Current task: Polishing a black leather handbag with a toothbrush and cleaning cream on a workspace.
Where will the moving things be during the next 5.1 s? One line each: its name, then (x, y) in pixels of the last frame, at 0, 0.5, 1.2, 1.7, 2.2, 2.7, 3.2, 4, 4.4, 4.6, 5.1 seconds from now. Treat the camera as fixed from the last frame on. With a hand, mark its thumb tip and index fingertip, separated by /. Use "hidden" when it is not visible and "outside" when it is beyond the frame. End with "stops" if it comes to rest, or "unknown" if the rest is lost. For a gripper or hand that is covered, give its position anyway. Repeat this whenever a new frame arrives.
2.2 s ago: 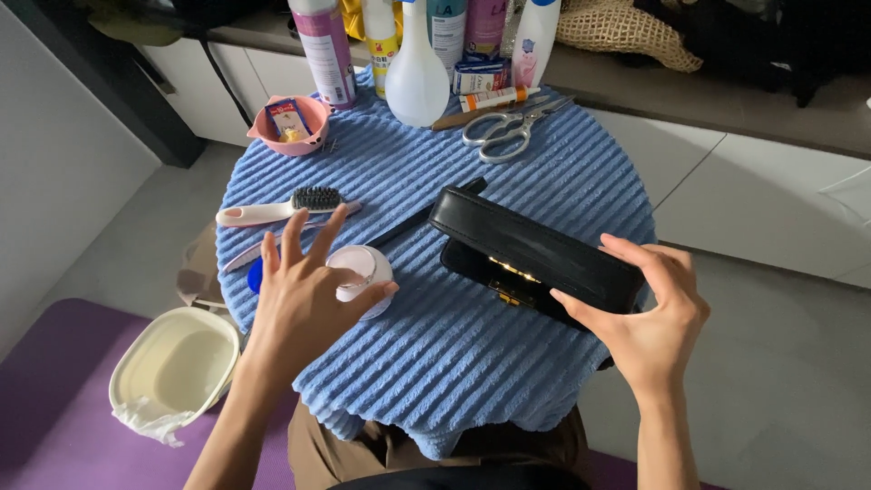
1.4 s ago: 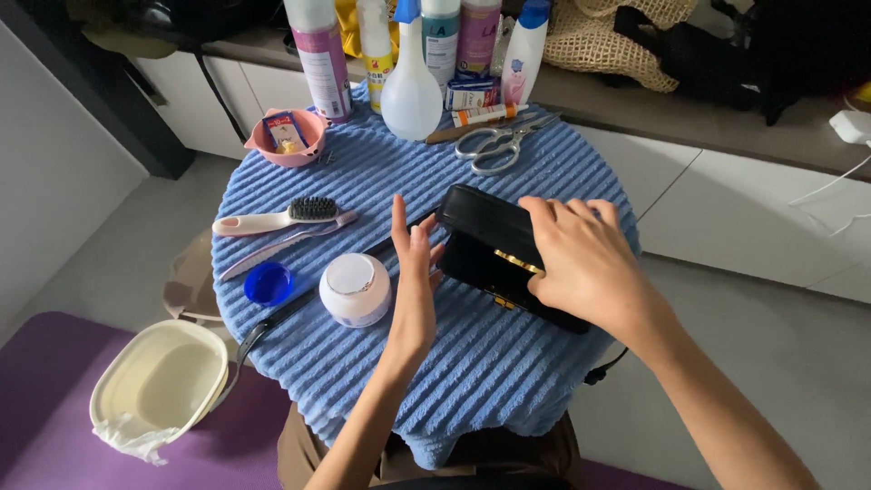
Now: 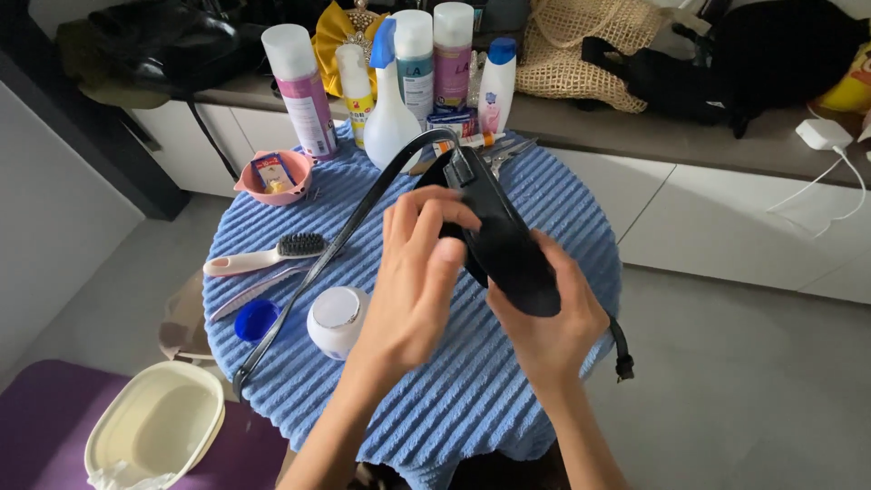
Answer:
black leather handbag: (498, 234) (521, 240) (525, 249) (505, 237) (501, 241) (500, 250) (489, 241) (466, 239) (459, 237) (460, 235) (476, 246)
left hand: (449, 243)/(478, 231) (514, 308)/(518, 228) (522, 311)/(524, 228) (471, 287)/(480, 218) (464, 263)/(478, 199) (441, 255)/(467, 199) (460, 280)/(460, 209) (436, 269)/(442, 208) (423, 259)/(429, 195) (464, 300)/(467, 254) (434, 317)/(446, 237)
right hand: (496, 272)/(535, 238) (512, 284)/(564, 255) (536, 313)/(575, 292) (523, 289)/(559, 257) (521, 287)/(555, 252) (530, 305)/(557, 271) (515, 287)/(540, 252) (490, 274)/(499, 230) (484, 273)/(493, 231) (485, 273)/(497, 230) (505, 294)/(523, 259)

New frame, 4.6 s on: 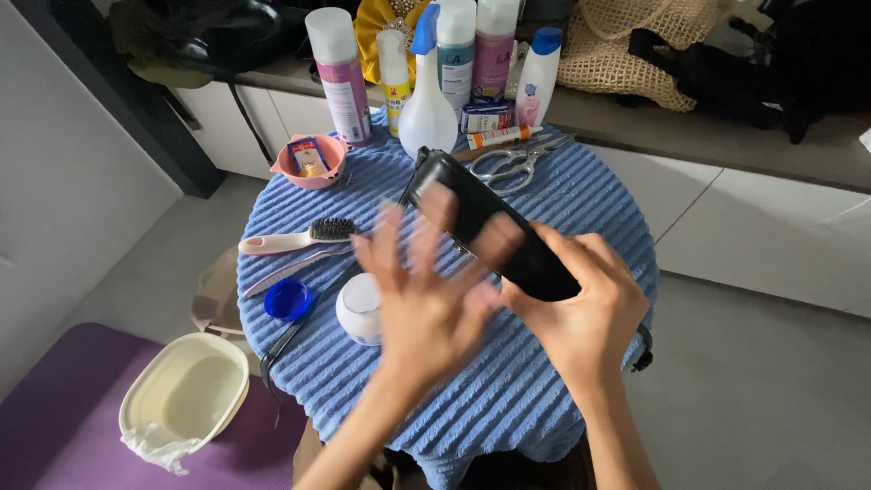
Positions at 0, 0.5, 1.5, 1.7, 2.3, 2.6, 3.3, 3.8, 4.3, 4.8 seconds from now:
black leather handbag: (495, 227) (511, 241) (574, 311) (575, 307) (590, 293) (589, 289) (562, 298) (564, 292) (573, 284) (609, 283)
left hand: (498, 294)/(502, 247) (468, 309)/(483, 229) (499, 366)/(511, 276) (508, 365)/(514, 275) (511, 354)/(513, 279) (505, 362)/(528, 309) (562, 403)/(484, 279) (540, 402)/(498, 280) (297, 299)/(265, 254) (364, 371)/(322, 359)
right hand: (518, 268)/(535, 225) (538, 291)/(560, 256) (622, 352)/(649, 318) (619, 355)/(652, 316) (630, 359)/(669, 330) (623, 356)/(669, 328) (598, 362)/(632, 333) (599, 369)/(635, 339) (607, 366)/(647, 335) (615, 357)/(660, 338)

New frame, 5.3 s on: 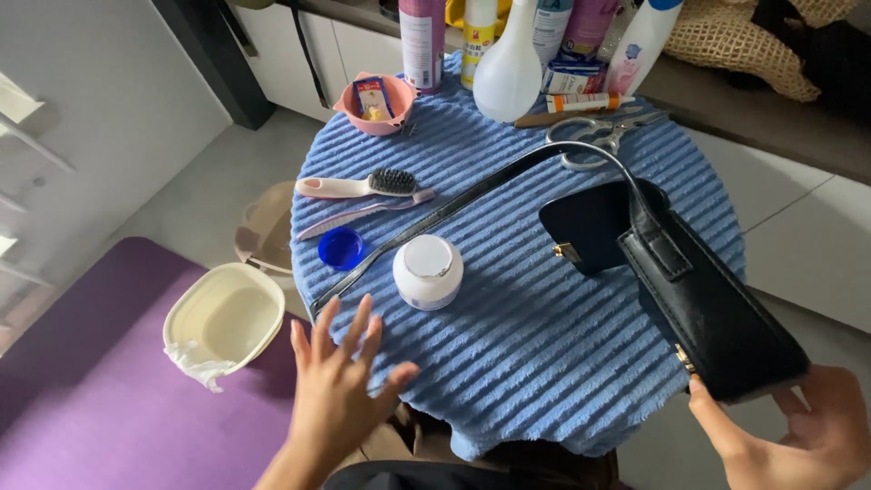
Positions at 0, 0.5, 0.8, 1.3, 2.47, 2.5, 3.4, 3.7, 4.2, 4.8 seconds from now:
black leather handbag: (702, 297) (691, 290) (667, 278) (627, 262) (595, 245) (595, 245) (619, 246) (626, 248) (658, 233) (658, 152)
white cream jar: (427, 272) (427, 272) (427, 272) (427, 272) (443, 277) (444, 277) (442, 276) (441, 277) (464, 99) (457, 113)
blue jar lid: (340, 248) (340, 247) (384, 246) (408, 264) (441, 255) (442, 255) (438, 260) (432, 264) (455, 84) (459, 88)
left hand: (411, 368)/(378, 326) (367, 258)/(320, 206) (377, 278)/(391, 188) (424, 301)/(445, 209) (461, 287)/(469, 191) (463, 287)/(467, 194) (451, 308)/(469, 216) (440, 316)/(461, 211) (474, 126)/(454, 41) (427, 127)/(421, 100)
right hand: (687, 380)/(750, 372) (686, 374)/(746, 363) (683, 366)/(745, 346) (669, 337)/(716, 309) (640, 303)/(671, 264) (641, 303)/(671, 264) (655, 303)/(695, 267) (665, 306)/(706, 273) (696, 303)/(746, 262) (701, 187)/(731, 132)

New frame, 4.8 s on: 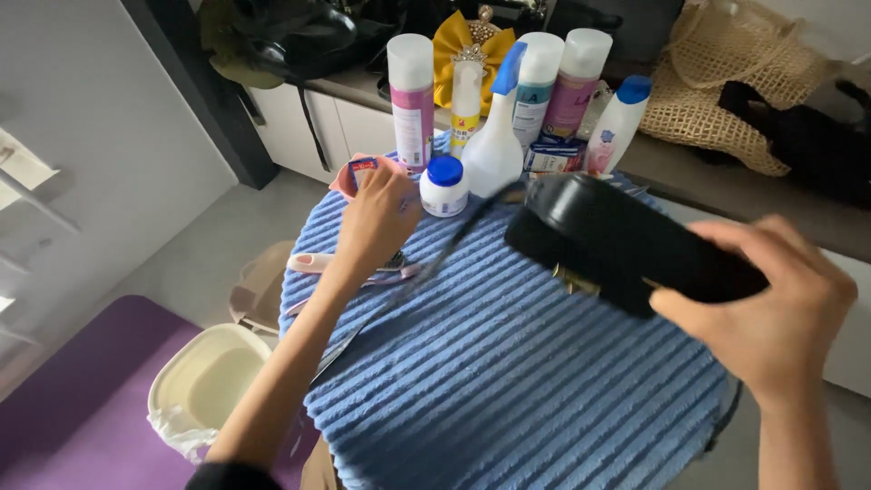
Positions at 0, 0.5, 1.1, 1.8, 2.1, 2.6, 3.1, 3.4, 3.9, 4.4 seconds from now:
black leather handbag: (626, 248) (518, 282) (630, 271) (572, 198) (601, 199) (608, 196) (607, 195) (611, 195) (614, 198) (620, 192)
pink toothbrush: (359, 283) (352, 292) (304, 308) (499, 181) (533, 204) (573, 213) (531, 198) (535, 199) (572, 223) (621, 267)
left hand: (414, 209)/(408, 184) (336, 309)/(349, 267) (266, 338)/(294, 292) (485, 227)/(489, 205) (510, 243)/(513, 214) (524, 251)/(543, 213) (514, 245)/(512, 216) (518, 248)/(513, 236) (544, 265)/(543, 257) (574, 290)/(573, 283)
right hand: (669, 282)/(691, 235) (549, 309)/(553, 258) (688, 313)/(718, 279) (593, 229)/(626, 219) (615, 227)/(650, 214) (615, 244)/(636, 228) (617, 243)/(638, 231) (621, 244)/(641, 232) (628, 243)/(645, 236) (637, 238)/(669, 229)

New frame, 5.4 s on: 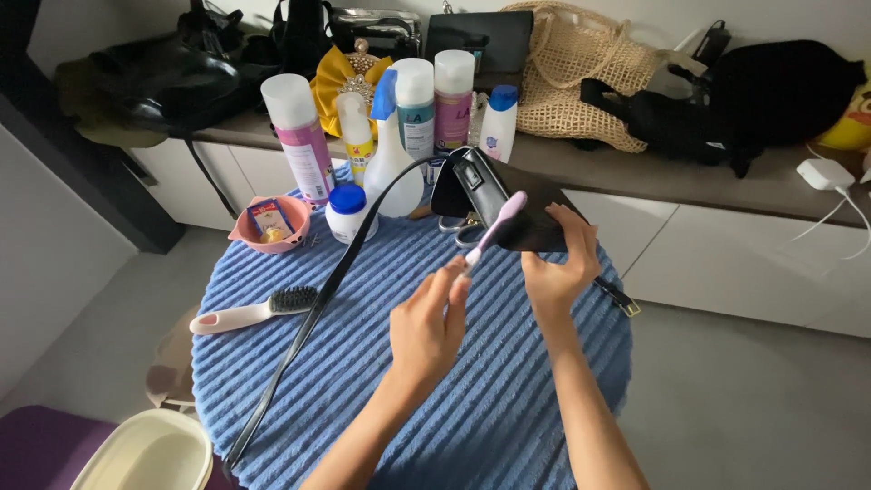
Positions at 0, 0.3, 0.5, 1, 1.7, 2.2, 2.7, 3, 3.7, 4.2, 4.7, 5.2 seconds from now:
black leather handbag: (514, 207) (508, 212) (516, 212) (514, 209) (504, 215) (504, 205) (506, 196) (505, 200) (491, 200) (498, 196) stops
pink toothbrush: (483, 244) (420, 215) (439, 224) (444, 228) (411, 218) (458, 234) (490, 250) (442, 225) (429, 219) (432, 218) (446, 227) (476, 248)
left hand: (461, 279)/(463, 274) (415, 253)/(412, 242) (426, 260)/(425, 248) (428, 262)/(430, 253) (409, 255)/(408, 242) (446, 274)/(448, 264) (463, 283)/(466, 273) (433, 267)/(431, 252) (423, 262)/(421, 245) (427, 264)/(428, 246) (446, 276)/(447, 258) (468, 292)/(467, 275)
right hand: (536, 225)/(548, 209) (523, 229)/(531, 212) (531, 231)/(534, 212) (531, 230)/(538, 213) (521, 229)/(528, 214) (533, 227)/(547, 211) (536, 223)/(558, 210) (529, 224)/(548, 210) (511, 243)/(526, 223) stops

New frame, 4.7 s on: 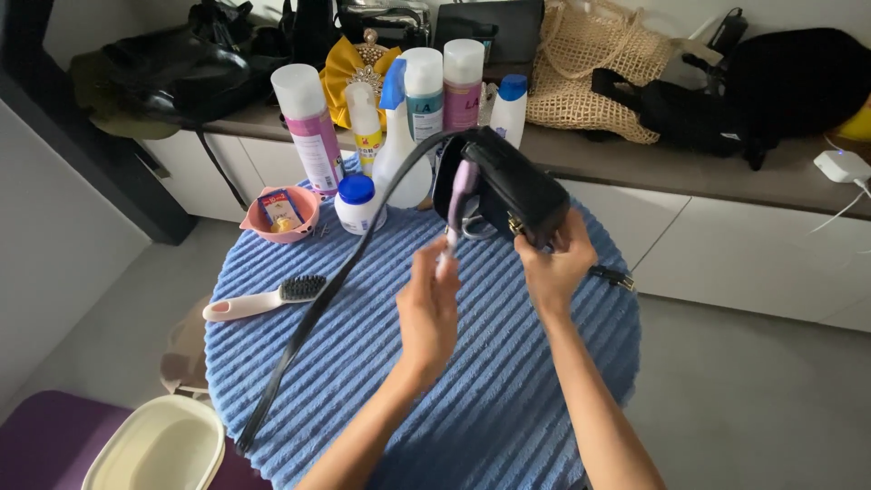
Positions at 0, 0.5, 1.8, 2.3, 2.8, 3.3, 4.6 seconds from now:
black leather handbag: (510, 185) (510, 184) (509, 210) (478, 227) (475, 236) (498, 209) (505, 203)
pink toothbrush: (453, 218) (483, 239) (464, 226) (469, 256) (451, 245) (427, 216) (457, 223)
left hand: (453, 268)/(454, 250) (474, 283)/(474, 266) (456, 267)/(453, 249) (440, 276)/(451, 227) (423, 271)/(433, 224) (422, 263)/(416, 250) (444, 268)/(444, 259)
right hand: (521, 238)/(540, 209) (515, 238)/(534, 208) (538, 230)/(535, 202) (502, 255)/(483, 215) (516, 258)/(507, 218) (536, 220)/(549, 200) (550, 219)/(560, 200)

